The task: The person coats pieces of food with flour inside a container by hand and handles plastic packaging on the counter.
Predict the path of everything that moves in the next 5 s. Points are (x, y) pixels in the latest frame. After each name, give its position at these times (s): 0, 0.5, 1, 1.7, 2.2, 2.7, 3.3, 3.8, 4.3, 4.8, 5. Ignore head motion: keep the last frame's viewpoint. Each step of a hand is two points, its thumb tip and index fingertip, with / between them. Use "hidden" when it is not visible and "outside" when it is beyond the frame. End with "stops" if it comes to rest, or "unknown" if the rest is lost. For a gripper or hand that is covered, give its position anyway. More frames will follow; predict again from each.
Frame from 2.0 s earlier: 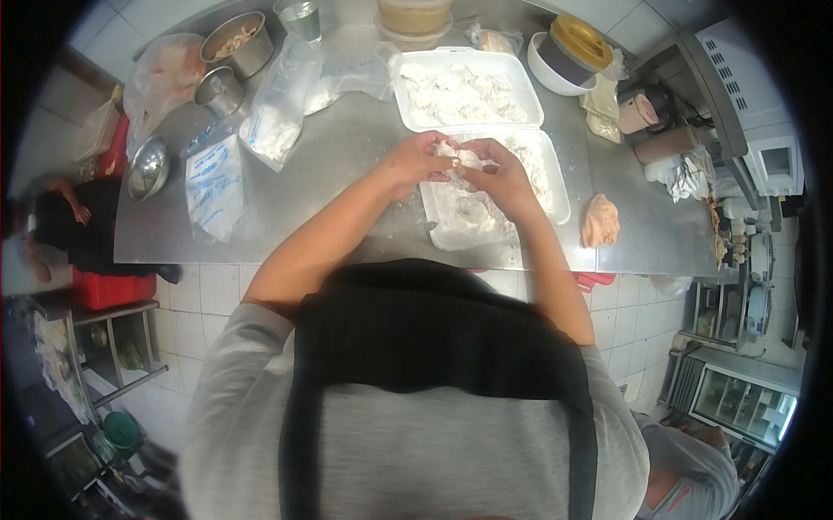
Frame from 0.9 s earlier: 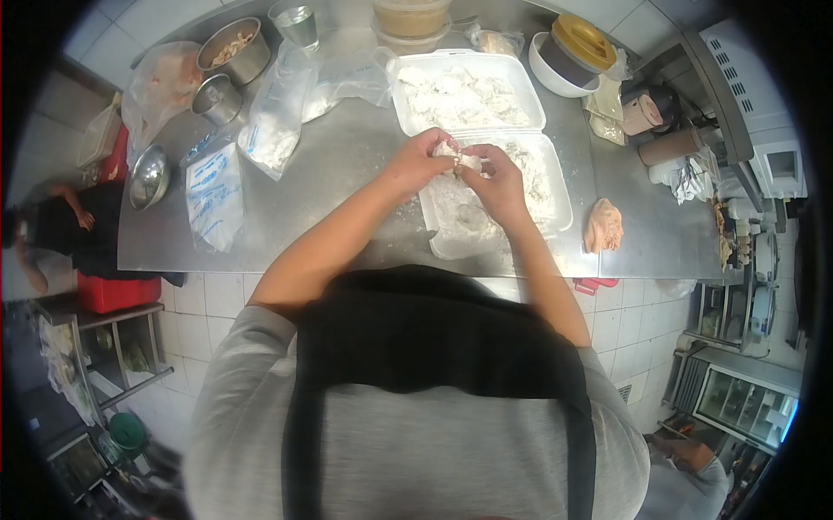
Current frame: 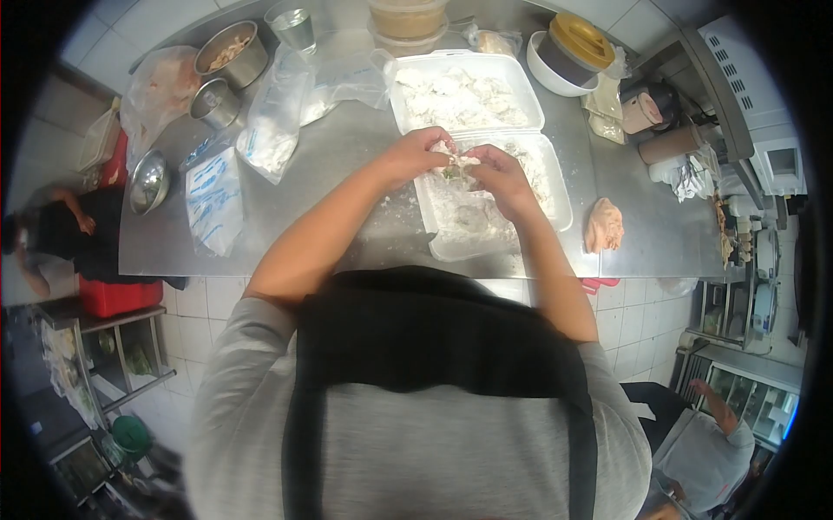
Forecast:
flour-coated piece of food: (458, 162) (466, 159) (463, 163) (464, 170) stops
flour-dusted clear plastic sheet: (469, 222) (469, 222) (466, 222) (507, 222) (486, 227) (486, 226) (469, 226) (470, 225) (467, 220) (475, 223) (478, 227)
left hand: (449, 163)/(451, 155) (446, 170)/(453, 155) (443, 178)/(452, 166) (477, 192)/(493, 183) (465, 233)/(485, 211) (467, 216)/(483, 197) (453, 212)/(466, 189) (436, 181)/(447, 158) (445, 188)/(459, 168) (439, 218)/(441, 210) (451, 237)/(457, 223)
right hand: (469, 170)/(465, 157) (482, 170)/(482, 153) (481, 192)/(472, 174) (555, 203)/(548, 196) (498, 229)/(492, 201) (514, 222)/(510, 200) (481, 234)/(487, 209) (494, 195)/(485, 186) (482, 193)/(469, 173) (511, 216)/(503, 202) (506, 226)/(499, 206)

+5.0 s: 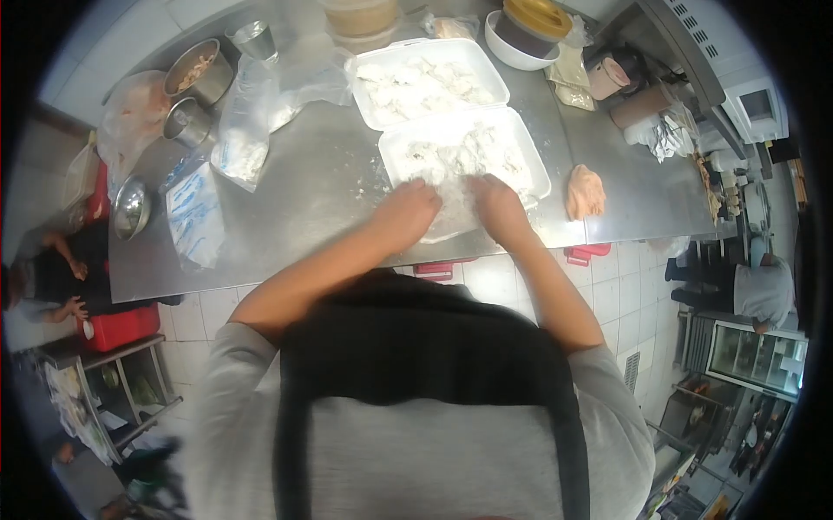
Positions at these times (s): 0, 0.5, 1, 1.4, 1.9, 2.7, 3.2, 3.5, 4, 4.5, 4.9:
flour-dusted clear plastic sheet: (454, 207) (458, 207) (437, 192) (438, 196) (444, 198) (445, 194) (443, 190) (443, 196) (437, 204) stops
left hand: (428, 219)/(432, 204) (447, 210)/(452, 188) (411, 150)/(417, 136) (412, 156)/(418, 138) (405, 163)/(420, 150) (417, 161)/(418, 147) (415, 156)/(416, 143) (413, 161)/(414, 147) (414, 177)/(418, 161) (420, 187)/(426, 168) (421, 198)/(420, 179)
right hand: (482, 201)/(473, 183) (471, 210)/(465, 186) (433, 149)/(428, 135) (437, 156)/(428, 139) (448, 165)/(433, 147) (441, 157)/(432, 140) (442, 154)/(436, 134) (437, 163)/(425, 142) (439, 178)/(430, 150) (448, 193)/(443, 169) (453, 197)/(447, 171)

